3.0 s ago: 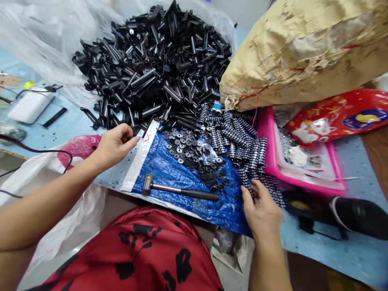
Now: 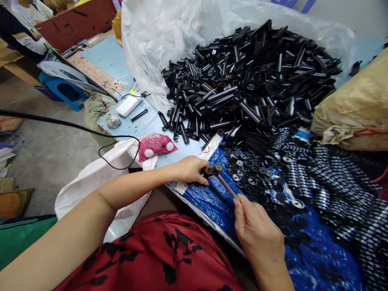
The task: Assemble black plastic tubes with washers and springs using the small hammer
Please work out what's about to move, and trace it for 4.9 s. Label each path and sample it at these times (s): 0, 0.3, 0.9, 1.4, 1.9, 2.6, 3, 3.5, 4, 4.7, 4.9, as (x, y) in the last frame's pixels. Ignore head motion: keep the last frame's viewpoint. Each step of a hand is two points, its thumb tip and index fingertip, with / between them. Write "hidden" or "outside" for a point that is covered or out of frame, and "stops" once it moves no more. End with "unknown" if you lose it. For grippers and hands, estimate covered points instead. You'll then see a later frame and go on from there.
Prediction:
small hammer: (231, 192) (207, 203) (227, 213) (268, 232) stops
black plastic tube: hidden hidden hidden (205, 133) (207, 151) (246, 191) (253, 201) (228, 181) (237, 207) (240, 209) (239, 204)
perforated black strip: hidden hidden hidden outside outside (289, 234) (271, 209) (243, 183) (251, 215) (254, 217) (251, 213)
left hand: (208, 186)/(205, 175) (208, 185)/(205, 175) (185, 141)/(184, 142) (204, 137)/(196, 137) (215, 146)/(212, 153) (266, 200)/(254, 205) (275, 223)/(262, 216) (246, 198)/(233, 196) (252, 226)/(234, 219) (254, 227)/(240, 223) (255, 222)/(243, 219)
right hand: (237, 206)/(240, 195) (218, 215)/(217, 202) (234, 220)/(238, 210) outside outside (327, 225)/(282, 206) (264, 227)/(300, 198) (268, 220)/(282, 208) (292, 213)/(269, 204) (276, 214)/(260, 203) (240, 225)/(271, 202)

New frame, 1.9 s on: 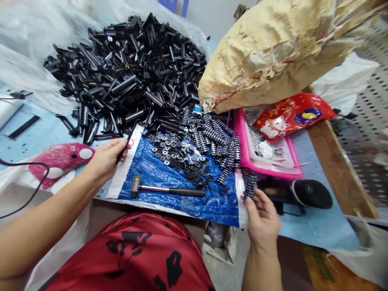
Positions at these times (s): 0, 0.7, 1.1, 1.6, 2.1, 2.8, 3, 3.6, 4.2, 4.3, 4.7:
small hammer: (168, 191) (168, 191) (168, 191) (168, 191) (168, 191) (168, 191) (168, 191) (168, 191) (168, 191) (168, 191) (168, 181)
black plastic tube: (124, 149) (160, 170) (166, 175) (146, 168) (157, 186) (161, 186) (159, 183) (153, 186) (145, 190) (145, 187) (138, 171)
perforated black strip: (250, 186) (193, 186) (177, 175) (157, 164) (169, 187) (172, 187) (168, 185) (158, 191) (147, 190) (148, 186) hidden
left hand: (129, 142)/(130, 148) (171, 170)/(170, 177) (178, 184)/(175, 183) (158, 176)/(154, 179) (166, 196)/(159, 196) (169, 195)/(164, 197) (168, 191)/(166, 192) (162, 176)/(163, 184) (152, 177)/(157, 187) (149, 175)/(155, 184) (141, 176)/(139, 171)
right hand: (248, 199)/(252, 187) (204, 169)/(189, 168) (173, 191)/(191, 159) (185, 183)/(189, 170) (189, 171)/(184, 171) (183, 176)/(179, 173) (164, 199)/(178, 170) (153, 203)/(166, 175) (142, 205)/(157, 171) (141, 207)/(159, 170) (172, 187)/(171, 178)

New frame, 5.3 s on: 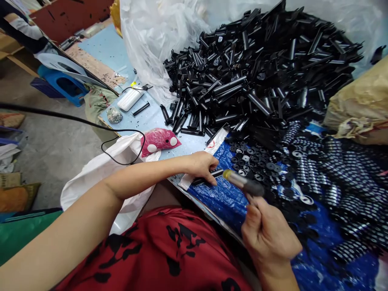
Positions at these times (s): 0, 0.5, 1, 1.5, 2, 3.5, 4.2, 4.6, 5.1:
small hammer: (253, 205) (211, 204) (230, 205) (248, 207) (266, 220) stops
black plastic tube: hidden hidden hidden hidden (197, 126) (224, 153) (263, 199) (260, 198) (247, 204)
perforated black strip: hidden hidden hidden hidden outside (278, 217) (273, 209) (265, 216) (253, 211)
left hand: (216, 185)/(209, 172) (216, 183)/(212, 173) (179, 153)/(182, 139) (191, 122)/(195, 118) (204, 123)/(193, 123) (226, 159)/(225, 159) (290, 227)/(272, 216) (276, 193)/(259, 209) (267, 205)/(254, 201)
right hand: (249, 206)/(249, 193) (217, 209)/(216, 197) unknown

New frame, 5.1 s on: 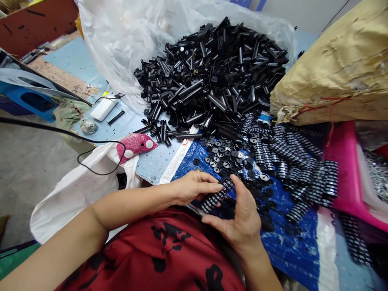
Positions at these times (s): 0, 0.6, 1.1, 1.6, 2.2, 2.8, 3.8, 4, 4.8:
small hammer: (228, 206) (208, 182) (192, 196) (211, 192) (252, 204) stops
black plastic tube: (212, 191) (187, 169) (188, 170) hidden hidden hidden hidden hidden hidden
black plastic tube: (189, 136) (189, 136) (189, 136) (193, 137) (193, 133) (217, 168) (231, 192) (222, 185) (215, 190)
perforated black strip: hidden hidden hidden hidden (361, 239) (279, 219) (243, 195) (233, 189) (220, 196)
left hand: (224, 187)/(220, 188) (192, 180)/(187, 171) (188, 177)/(184, 170) (180, 149)/(184, 143) (198, 138)/(198, 135) (235, 173)/(222, 178) (248, 211)/(241, 197) (239, 203)/(232, 196) (232, 185)/(226, 193)
right hand: (204, 212)/(236, 182) (216, 192)/(218, 182) (203, 204)/(200, 192) (214, 198)/(218, 190) (353, 243)/(377, 242) (289, 216)/(262, 200) (265, 191)/(243, 182) (224, 208)/(260, 178) (203, 207)/(240, 185)

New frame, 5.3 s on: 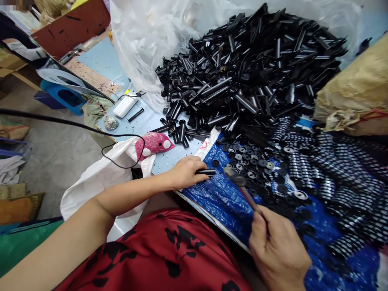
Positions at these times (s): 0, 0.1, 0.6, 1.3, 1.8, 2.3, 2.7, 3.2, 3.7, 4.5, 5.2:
small hammer: (251, 202) (253, 200) (205, 203) (230, 209) (243, 213) (243, 213) (243, 213) (243, 213) (243, 213) (232, 211) (209, 201)
black plastic tube: hidden hidden hidden (201, 138) (210, 151) (195, 170) (211, 168) (272, 215) (249, 193) (207, 171) (204, 176)
perforated black strip: hidden hidden hidden hidden (352, 235) outside (338, 251) (296, 222) (261, 223) hidden hidden
left hand: (208, 177)/(206, 171) (208, 181)/(204, 173) (210, 184)/(204, 173) (188, 144)/(191, 144) (205, 153)/(203, 153) (198, 168)/(202, 169) (222, 170)/(214, 167) (301, 246)/(284, 225) (262, 188)/(255, 205) (216, 179)/(214, 173) (209, 185)/(203, 172)
right hand: (252, 216)/(256, 205) (251, 212)/(254, 200) (216, 213)/(214, 199) (237, 217)/(241, 205) (336, 236)/(377, 245) outside outside/(325, 222) (337, 231)/(288, 201) (234, 228)/(297, 215) (238, 217)/(244, 207) (221, 214)/(222, 201)

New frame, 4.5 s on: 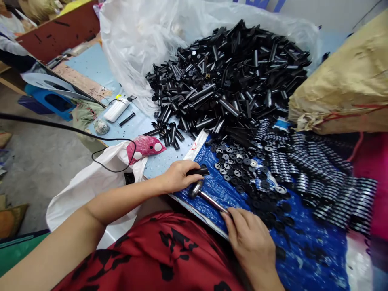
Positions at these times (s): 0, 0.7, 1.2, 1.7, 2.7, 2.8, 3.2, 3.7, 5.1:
small hammer: (221, 209) (199, 200) (219, 205) (235, 212) (235, 212) (235, 212) (235, 212) (235, 212) (197, 199)
black plastic tube: hidden hidden hidden (177, 125) (217, 176) (221, 180) (237, 198) (235, 198) (194, 175)
perforated black strip: hidden hidden hidden (358, 209) (264, 216) (264, 216) (254, 201) (238, 211) hidden
left hand: (205, 179)/(204, 174) (199, 185)/(193, 173) (152, 180)/(154, 172) (175, 129)/(171, 129) (228, 182)/(219, 187) (235, 188)/(223, 194) (257, 218)/(248, 212) (245, 190)/(235, 205) (198, 185)/(193, 173)
right hand: (226, 214)/(232, 205) (211, 213)/(211, 200) (227, 217)/(231, 207) (331, 220)/(353, 222) (287, 201)/(258, 192) (289, 203)/(258, 192) (259, 216)/(270, 185) (215, 222)/(264, 210) (204, 210)/(204, 197)

